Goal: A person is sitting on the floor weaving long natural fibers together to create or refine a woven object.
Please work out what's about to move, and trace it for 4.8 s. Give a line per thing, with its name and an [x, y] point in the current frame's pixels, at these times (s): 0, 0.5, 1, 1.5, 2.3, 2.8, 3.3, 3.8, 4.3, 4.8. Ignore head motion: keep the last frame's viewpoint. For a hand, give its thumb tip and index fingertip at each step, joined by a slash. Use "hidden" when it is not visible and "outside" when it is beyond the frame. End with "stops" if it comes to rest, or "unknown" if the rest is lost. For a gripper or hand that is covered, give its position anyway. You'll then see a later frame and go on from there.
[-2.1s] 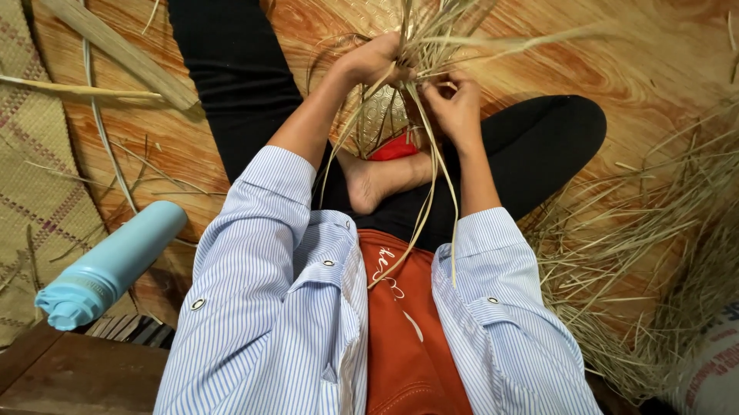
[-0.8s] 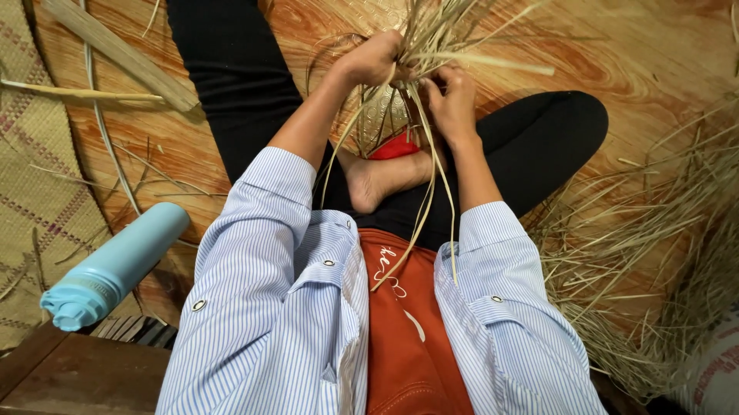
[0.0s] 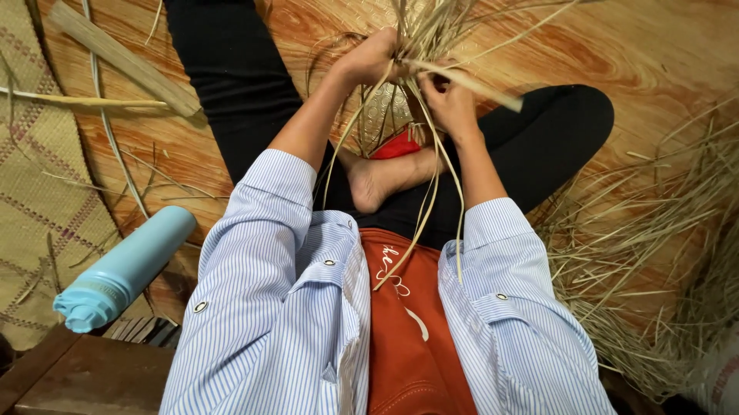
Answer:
partly woven bundle of straw fibers: [411, 62] [413, 63] [418, 60] [420, 57] [416, 54] [414, 57] [419, 58] [422, 52] [417, 64] [418, 64]
left hand: [413, 72]/[414, 72] [415, 73]/[417, 69] [424, 62]/[418, 69] [422, 66]/[422, 60] [429, 62]/[430, 56] [432, 58]/[414, 60] [417, 54]/[422, 51] [426, 54]/[424, 28] [423, 65]/[416, 59] [412, 65]/[411, 67]
right hand: [424, 77]/[427, 75] [430, 76]/[429, 74] [432, 73]/[433, 72] [431, 60]/[433, 61] [433, 57]/[432, 54] [429, 58]/[431, 63] [424, 68]/[442, 53] [458, 185]/[456, 172] [437, 85]/[443, 81] [427, 81]/[434, 73]

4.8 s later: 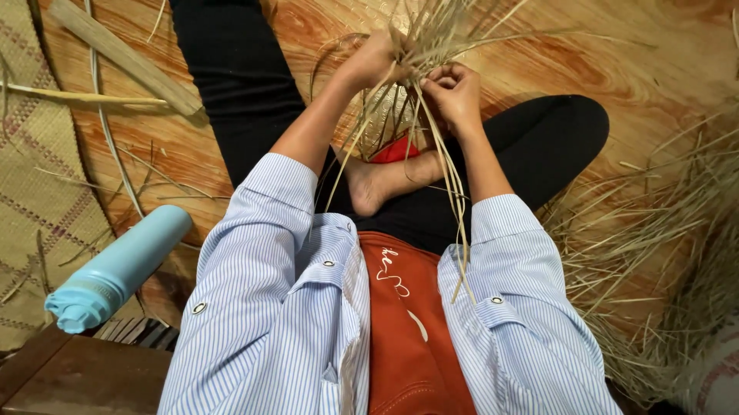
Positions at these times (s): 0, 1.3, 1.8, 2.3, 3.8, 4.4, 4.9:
left hand: [410, 70]/[409, 72] [403, 81]/[409, 76] [405, 76]/[414, 70] [404, 76]/[412, 71] [399, 88]/[410, 72] [407, 73]/[414, 69] [411, 72]/[418, 77]

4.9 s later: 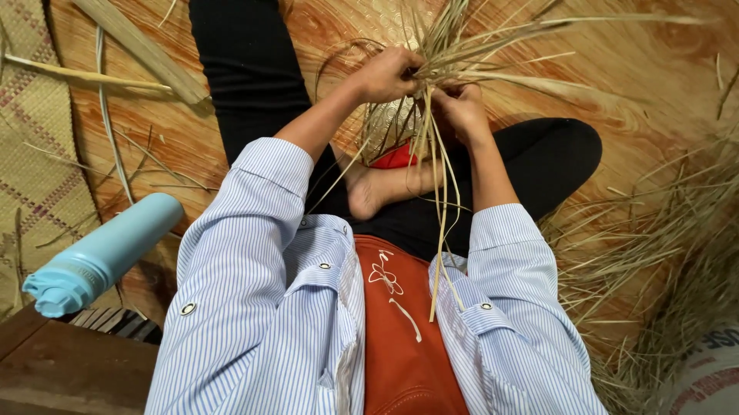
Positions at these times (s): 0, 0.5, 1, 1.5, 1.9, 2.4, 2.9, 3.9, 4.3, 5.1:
left hand: [419, 83]/[426, 88] [429, 83]/[417, 86] [427, 81]/[434, 85] [420, 81]/[423, 83] [422, 80]/[425, 83] [415, 88]/[424, 86] [423, 83]/[425, 87] [422, 80]/[425, 82] [416, 80]/[427, 69] [413, 86]/[422, 61]
right hand: [434, 92]/[431, 89] [433, 86]/[433, 90] [432, 88]/[432, 88] [432, 86]/[433, 79] [434, 82]/[433, 89] [433, 98]/[441, 87] [438, 104]/[444, 93] [434, 91]/[428, 75] [441, 81]/[437, 83] [419, 99]/[414, 92]

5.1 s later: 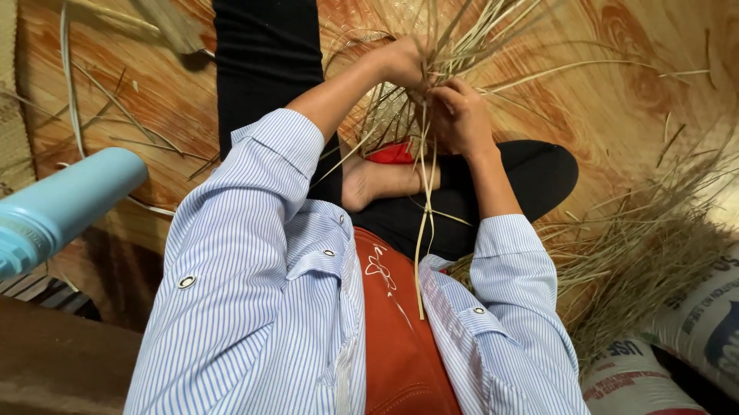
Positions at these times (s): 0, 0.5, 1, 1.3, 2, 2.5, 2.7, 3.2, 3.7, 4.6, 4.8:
left hand: [421, 90]/[433, 68] [427, 85]/[427, 84] [423, 86]/[427, 82] [438, 76]/[437, 77] [419, 95]/[429, 88] [426, 91]/[427, 92] [424, 95]/[428, 93] [430, 82]/[432, 72] [423, 95]/[427, 94] [426, 113]/[428, 116] [428, 62]/[441, 78]
right hand: [431, 102]/[428, 95] [432, 106]/[433, 84] [431, 104]/[430, 97] [433, 103]/[436, 87] [431, 104]/[444, 76] [436, 105]/[439, 86] [433, 103]/[438, 87] [436, 103]/[439, 91] [436, 101]/[438, 90] [436, 103]/[443, 93] [434, 103]/[442, 100]

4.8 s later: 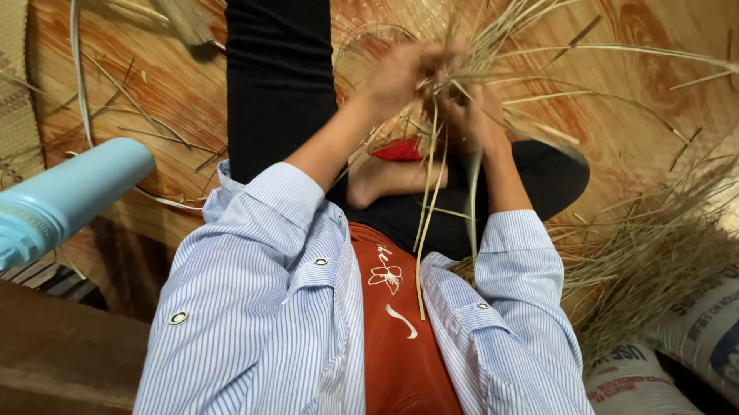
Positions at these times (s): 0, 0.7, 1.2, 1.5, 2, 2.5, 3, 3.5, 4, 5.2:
left hand: [441, 59]/[453, 76] [439, 93]/[445, 77] [431, 102]/[434, 103] [435, 115]/[439, 101] [418, 106]/[437, 85] [435, 88]/[441, 83] [476, 136]/[499, 117] [555, 107]/[554, 111] [472, 140]/[480, 129] [423, 91]/[430, 80]
right hand: [443, 101]/[452, 97] [447, 98]/[447, 91] [451, 94]/[452, 74] [450, 95]/[451, 81] [451, 88]/[451, 83] [454, 87]/[452, 90] [455, 96]/[455, 81] [441, 95]/[446, 89] [456, 96]/[458, 94] [455, 90]/[453, 91]

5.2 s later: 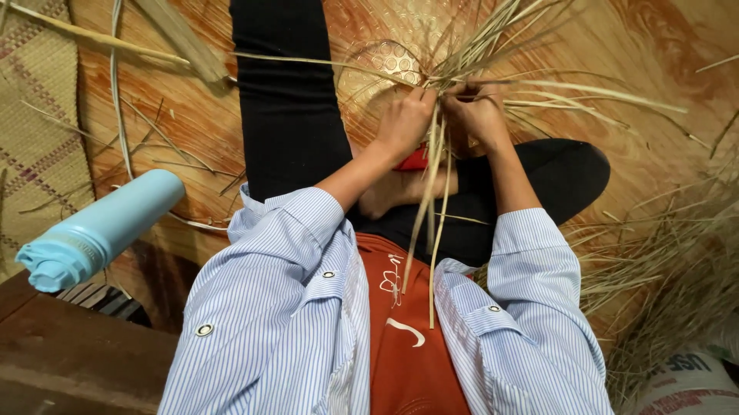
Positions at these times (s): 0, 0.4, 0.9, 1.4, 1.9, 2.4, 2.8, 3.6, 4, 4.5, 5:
left hand: [420, 103]/[426, 92] [434, 98]/[438, 99] [431, 94]/[432, 95] [434, 104]/[438, 100] [430, 123]/[438, 109] [437, 123]/[429, 114] [435, 122]/[438, 112] [446, 105]/[445, 100] [443, 94]/[446, 95] [413, 98]/[417, 102] [437, 121]/[439, 123]
right hand: [449, 99]/[448, 100] [439, 103]/[444, 98] [443, 104]/[449, 103] [441, 105]/[440, 104] [442, 98]/[446, 98] [445, 97]/[443, 92] [435, 99]/[445, 98] [449, 99]/[455, 96] [451, 108]/[454, 117] [437, 101]/[448, 110] [440, 96]/[450, 108]

